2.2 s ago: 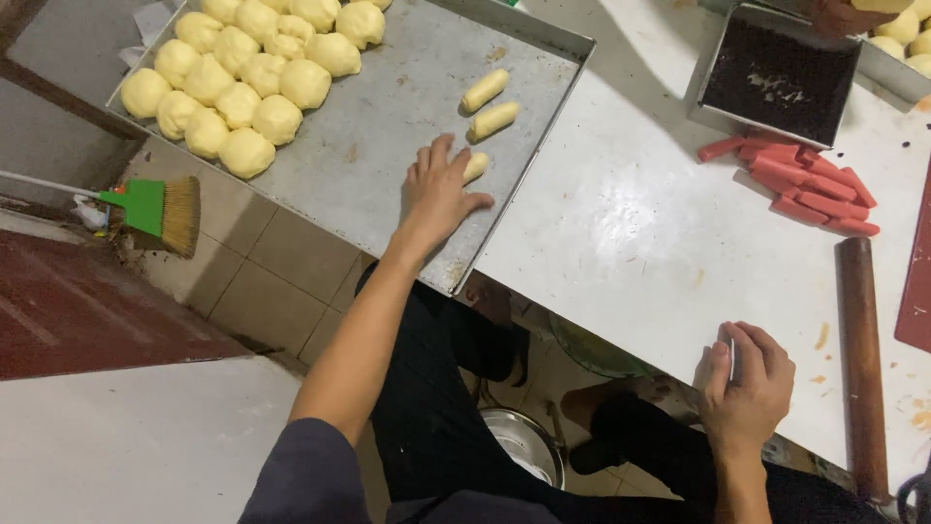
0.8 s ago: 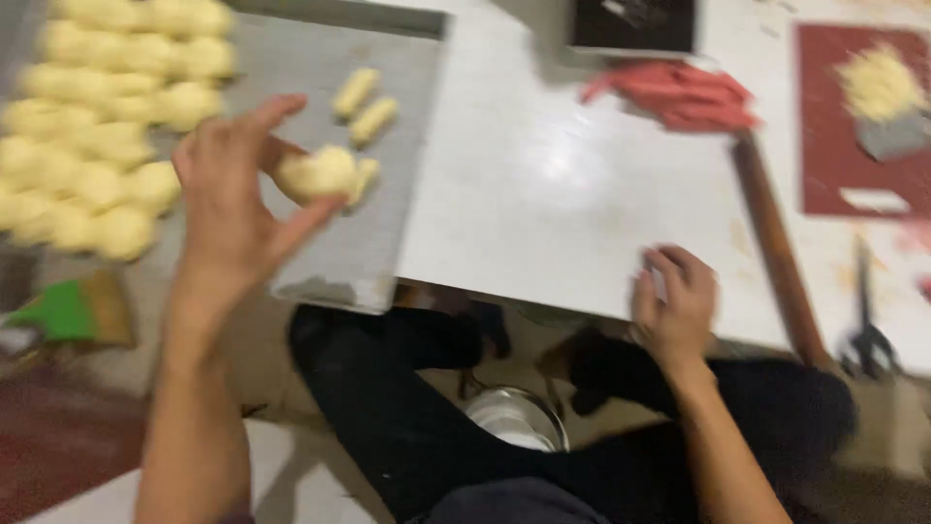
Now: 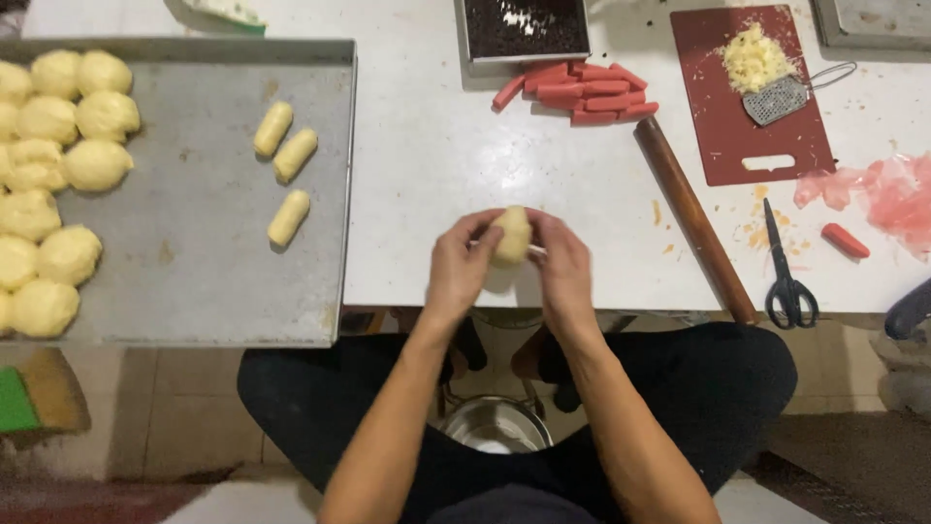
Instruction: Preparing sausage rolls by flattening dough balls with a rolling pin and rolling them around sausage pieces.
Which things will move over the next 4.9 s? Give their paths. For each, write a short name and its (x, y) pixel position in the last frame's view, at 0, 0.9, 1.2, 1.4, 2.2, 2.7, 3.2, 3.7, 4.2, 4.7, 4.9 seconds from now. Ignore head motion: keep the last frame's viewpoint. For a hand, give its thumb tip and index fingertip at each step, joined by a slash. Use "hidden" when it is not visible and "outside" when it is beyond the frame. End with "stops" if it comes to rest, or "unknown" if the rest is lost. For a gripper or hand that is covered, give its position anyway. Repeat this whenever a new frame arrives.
wooden rolling pin: (695, 221) (695, 221) (695, 221) (693, 211) (539, 168) (538, 160) (539, 201) (561, 283) (535, 229) (538, 207) (537, 164)
yellow dough piece: (509, 236) (527, 233) (529, 226) (527, 223) (527, 205) (527, 207) (524, 203) (527, 219) (516, 213) (523, 227) (526, 232)
left hand: (503, 231)/(503, 215) (503, 237)/(488, 210) (554, 271)/(534, 217) (558, 274)/(552, 215) (500, 150)/(481, 109) (495, 176)/(475, 131) (500, 176)/(478, 140) (511, 312)/(500, 272) (497, 215)/(467, 177) (489, 194)/(464, 157) (491, 105)/(458, 68)
right hand: (544, 217)/(522, 210) (586, 211)/(587, 200) (666, 236)/(703, 207) (691, 245)/(717, 234) (553, 143)/(563, 93) (557, 169)/(557, 133) (556, 185)/(556, 163) (576, 294)/(578, 260) (548, 216)/(549, 177) (560, 185)/(556, 147) (545, 109)/(546, 63)

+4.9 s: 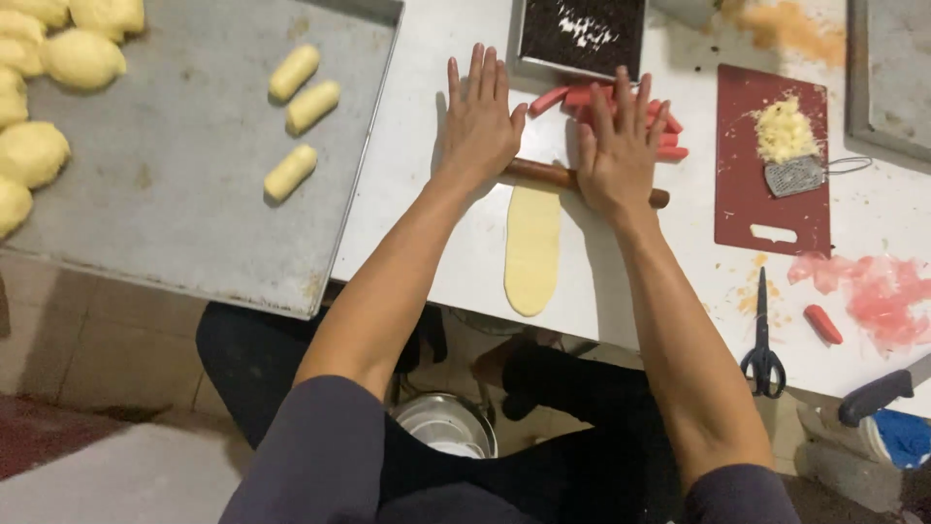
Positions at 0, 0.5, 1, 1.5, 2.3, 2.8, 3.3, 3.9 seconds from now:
wooden rolling pin: (560, 178) (571, 163) (690, 250) (687, 271) stops
yellow dough piece: (532, 243) (536, 239) (536, 239) (535, 250) (563, 271) (541, 229) (539, 236) (539, 237)
left hand: (530, 107)/(506, 59) (548, 112)/(518, 74) (535, 186)/(535, 177) (545, 187)/(541, 187) (559, 240)/(566, 221) (514, 276)/(515, 268) (524, 324)/(531, 299) (521, 333)/(539, 303)
right hand: (583, 125)/(597, 79) (572, 180)/(577, 144) (673, 293)/(705, 263) (552, 201)/(567, 175) (603, 259)/(606, 249) (553, 287)/(556, 274) (529, 323)/(537, 292) (531, 330)/(535, 292)

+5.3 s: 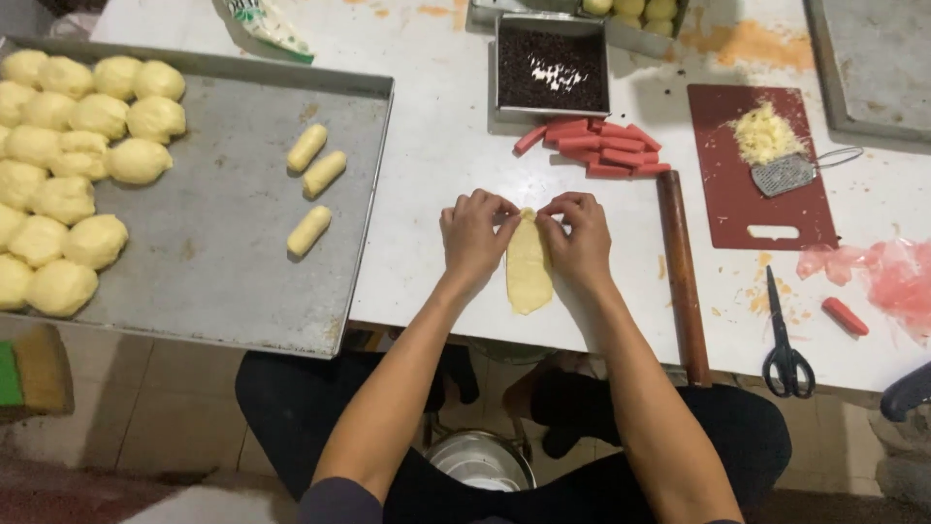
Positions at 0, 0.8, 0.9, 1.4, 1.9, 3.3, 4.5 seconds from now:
left hand: (520, 219)/(516, 213) (510, 214)/(509, 212) (511, 213)/(509, 212) (514, 286)/(510, 259) (519, 325)/(517, 292) (569, 160)/(564, 150) (518, 213)/(517, 208)
right hand: (543, 214)/(543, 209) (565, 207)/(566, 179) (566, 208)/(571, 177) (554, 284)/(547, 252) (549, 327)/(550, 291) (607, 221)/(598, 211) (538, 213)/(534, 202)

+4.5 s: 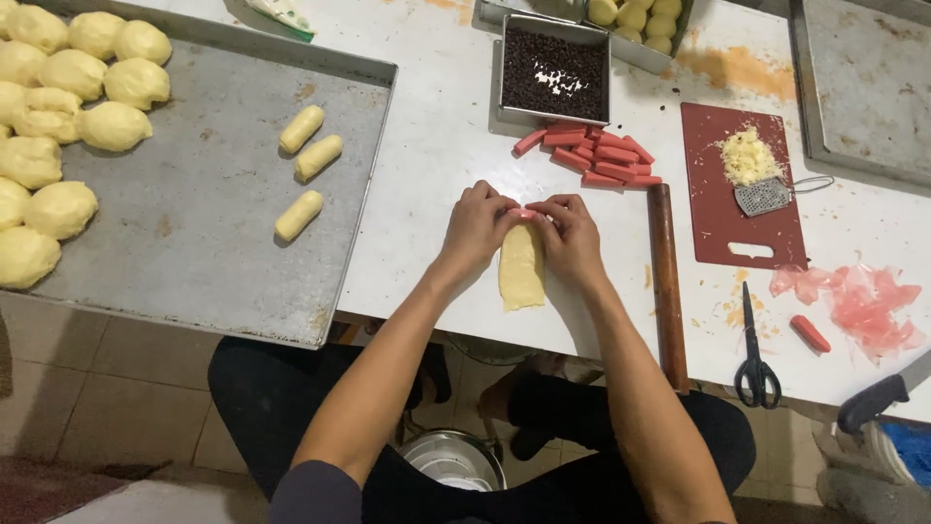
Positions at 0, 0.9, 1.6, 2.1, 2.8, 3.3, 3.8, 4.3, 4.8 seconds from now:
yellow dough piece: (522, 265) (522, 270) (529, 276) (526, 267) (521, 292) (513, 310) (415, 299) (245, 194) (245, 194)
left hand: (517, 216)/(516, 211) (523, 257)/(520, 236) (523, 268)/(520, 257) (528, 306)/(522, 284) (518, 340)/(520, 317) (495, 315)/(491, 274) (424, 307)/(406, 284) (171, 161)/(152, 145) (129, 145)/(103, 123)
right hand: (536, 217)/(532, 206) (534, 249)/(527, 228) (542, 268)/(529, 254) (537, 300)/(525, 283) (537, 335)/(523, 319) (524, 329)/(530, 298) (425, 342)/(448, 274) (532, 284)/(536, 261) (525, 283)/(530, 263)

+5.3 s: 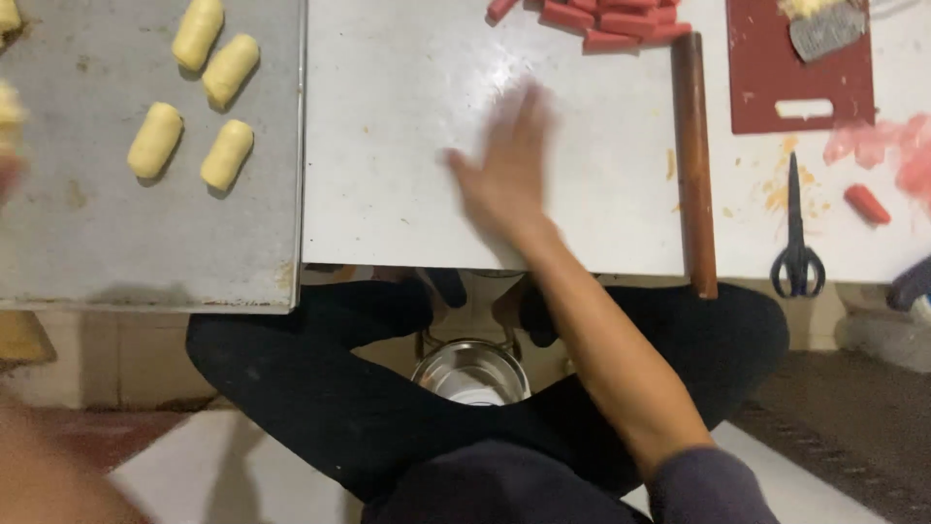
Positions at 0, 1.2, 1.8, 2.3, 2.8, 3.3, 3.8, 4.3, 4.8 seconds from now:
wooden rolling pin: (694, 166) (694, 166) (694, 166) (694, 166) (694, 166) (694, 166) (694, 166) (543, 176) (525, 121)
yellow dough piece: (7, 119) (492, 198) (486, 197) (487, 199) (495, 185) (511, 191) (517, 187) (517, 184) (518, 178)
left hand: (63, 155)/(59, 144) (529, 229)/(487, 170) (461, 145)/(469, 144) (490, 177)/(487, 149) (489, 185)/(485, 170) (494, 182)/(467, 151) (563, 234)/(540, 168) (510, 198)/(515, 129) (502, 73)/(475, 19)
right hand: (440, 164)/(496, 102) (566, 209)/(564, 189) (566, 197)/(561, 180) (550, 186)/(546, 168) (530, 168)/(519, 161) (602, 153)/(601, 138) (663, 179)/(727, 146) (585, 196)/(586, 170) (555, 77)/(560, 23)

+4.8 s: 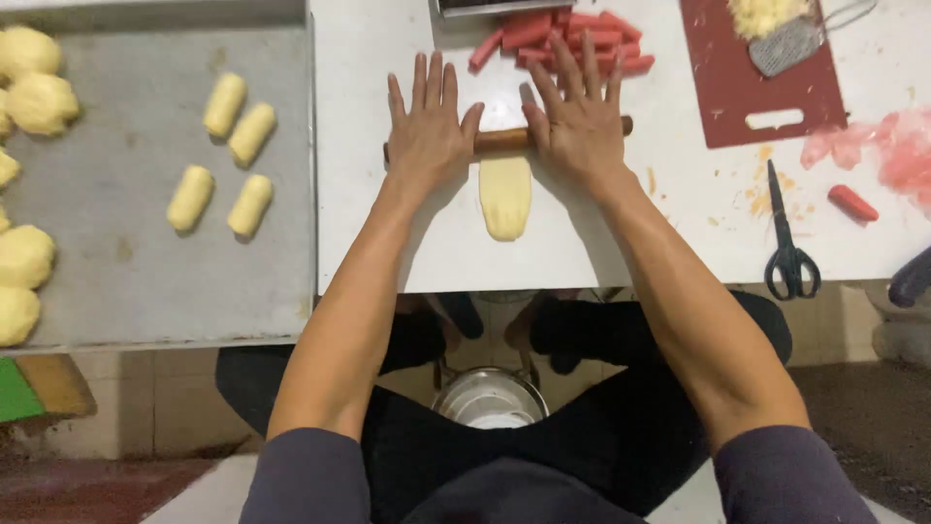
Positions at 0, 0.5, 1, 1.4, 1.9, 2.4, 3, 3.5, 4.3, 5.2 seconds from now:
wooden rolling pin: (508, 140) (516, 153) (501, 224) (501, 287) (488, 277) (496, 126) (507, 103) (563, 57) (684, 89) (684, 89)
left hand: (479, 100)/(451, 55) (472, 169)/(455, 133) (478, 205)/(446, 161) (462, 284)/(447, 251) (460, 282)/(439, 248) (462, 64)/(427, 31) (465, 76)/(435, 46) (434, 77)/(406, 33) (479, 129)/(485, 114) (500, 141)/(497, 140)
right hand: (528, 98)/(527, 50) (541, 161)/(541, 136) (528, 223)/(537, 176) (549, 293)/(541, 263) (540, 289)/(541, 253) (533, 83)/(535, 30) (530, 119)/(545, 71) (591, 102)/(609, 71) (610, 133)/(614, 108) (544, 143)/(539, 148)

